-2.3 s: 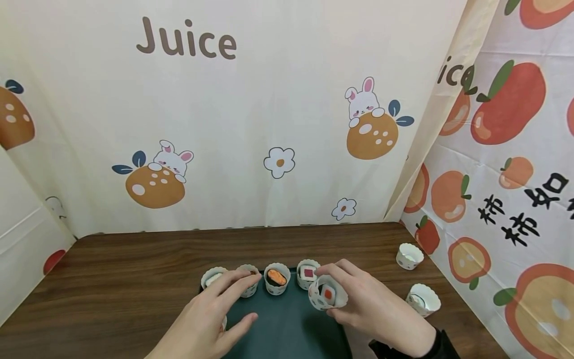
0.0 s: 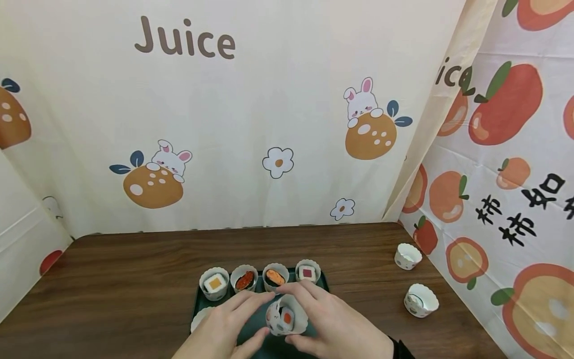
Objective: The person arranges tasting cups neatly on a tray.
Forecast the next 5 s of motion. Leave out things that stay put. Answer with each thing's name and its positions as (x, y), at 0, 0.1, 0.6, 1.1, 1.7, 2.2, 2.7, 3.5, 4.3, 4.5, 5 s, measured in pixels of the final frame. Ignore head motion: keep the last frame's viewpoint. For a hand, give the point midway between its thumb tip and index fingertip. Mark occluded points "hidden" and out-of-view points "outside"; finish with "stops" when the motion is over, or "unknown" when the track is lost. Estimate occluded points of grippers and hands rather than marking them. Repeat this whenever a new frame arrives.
white paper cup with orange-centered sushi: (287, 316) (285, 317) (282, 319) (280, 319) (272, 320) (264, 323) (260, 330) (250, 319) stops
left hand: (274, 314) (274, 315) (271, 316) (270, 320) (276, 321) (278, 320) (277, 330) (262, 323) stops
right hand: (281, 315) (279, 317) (275, 321) (277, 317) (278, 316) (281, 326) (280, 336) (285, 334) (286, 334) (286, 332) (289, 329)

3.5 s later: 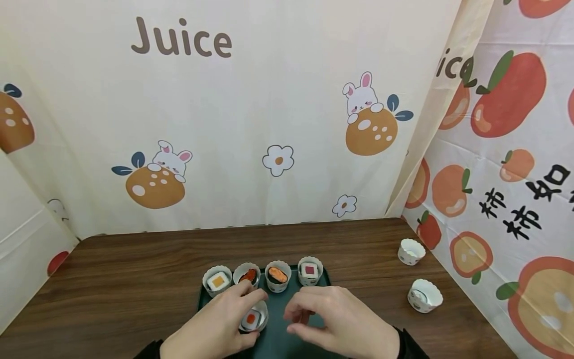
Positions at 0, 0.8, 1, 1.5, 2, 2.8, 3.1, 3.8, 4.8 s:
left hand: (264, 321) (260, 323) (259, 323) (261, 320) (259, 305) (236, 280) (232, 280) (233, 288) (234, 289)
right hand: (286, 332) (287, 331) (287, 329) (290, 327) (290, 324) (293, 297) (308, 281) (369, 243) (405, 247)

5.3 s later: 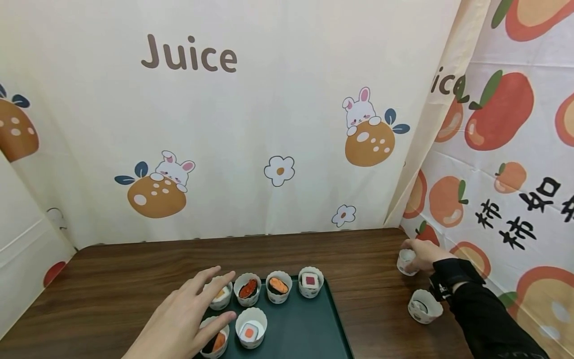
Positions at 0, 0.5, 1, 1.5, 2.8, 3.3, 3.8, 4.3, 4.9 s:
white paper cup with green-centered sushi: (409, 262) (408, 258) (401, 245) (388, 249) (347, 282) (341, 287) (335, 291) (325, 299) (322, 305)
left hand: (235, 299) (234, 301) (236, 302) (234, 301) (233, 298) (238, 298) (262, 298) (294, 302) (308, 306)
right hand: (407, 262) (406, 258) (397, 247) (382, 250) (340, 283) (332, 290) (326, 292) (314, 296) (309, 301)

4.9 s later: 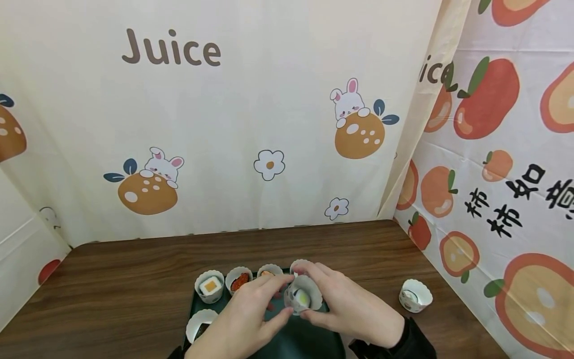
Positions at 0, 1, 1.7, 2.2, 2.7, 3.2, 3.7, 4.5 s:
white paper cup with green-centered sushi: (303, 296) (292, 297) (285, 300) (283, 306) (280, 309) stops
left hand: (295, 298) (291, 302) (294, 301) (297, 307) (289, 312) (285, 312) stops
right hand: (295, 293) (293, 294) (298, 305) (298, 315) (305, 312) (307, 307) stops

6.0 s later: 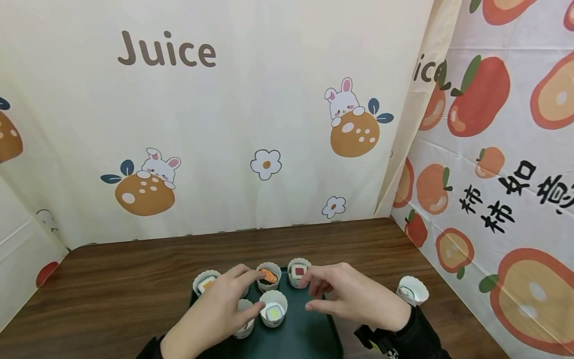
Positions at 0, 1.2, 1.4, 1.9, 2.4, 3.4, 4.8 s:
white paper cup with round pink-centered sushi: (412, 292) (412, 292) (412, 292) (412, 292) (410, 294) (406, 287) (357, 276)
left hand: (265, 294) (223, 275) (223, 276) (223, 277) (222, 277) (227, 279) (273, 281)
right hand: (303, 301) (335, 289) (360, 290) (403, 290) (411, 295) (404, 292) (353, 285)

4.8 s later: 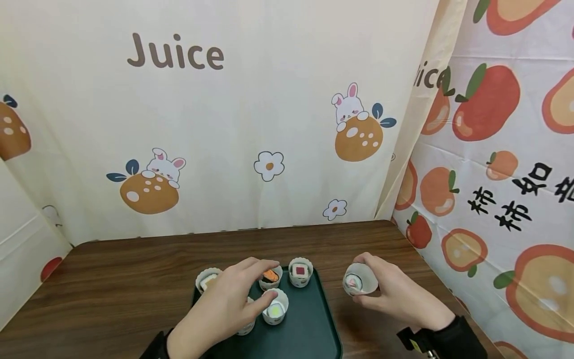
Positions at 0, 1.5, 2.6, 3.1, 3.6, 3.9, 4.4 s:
white paper cup with round pink-centered sushi: (361, 280) (322, 285) (312, 281) (311, 285) (314, 290) (314, 292) hidden
left hand: (278, 282) (320, 287) (315, 280) (316, 286) (318, 290) (318, 294) unknown
right hand: (353, 286) (314, 292) (322, 287) (321, 295) (336, 283) (337, 283) unknown

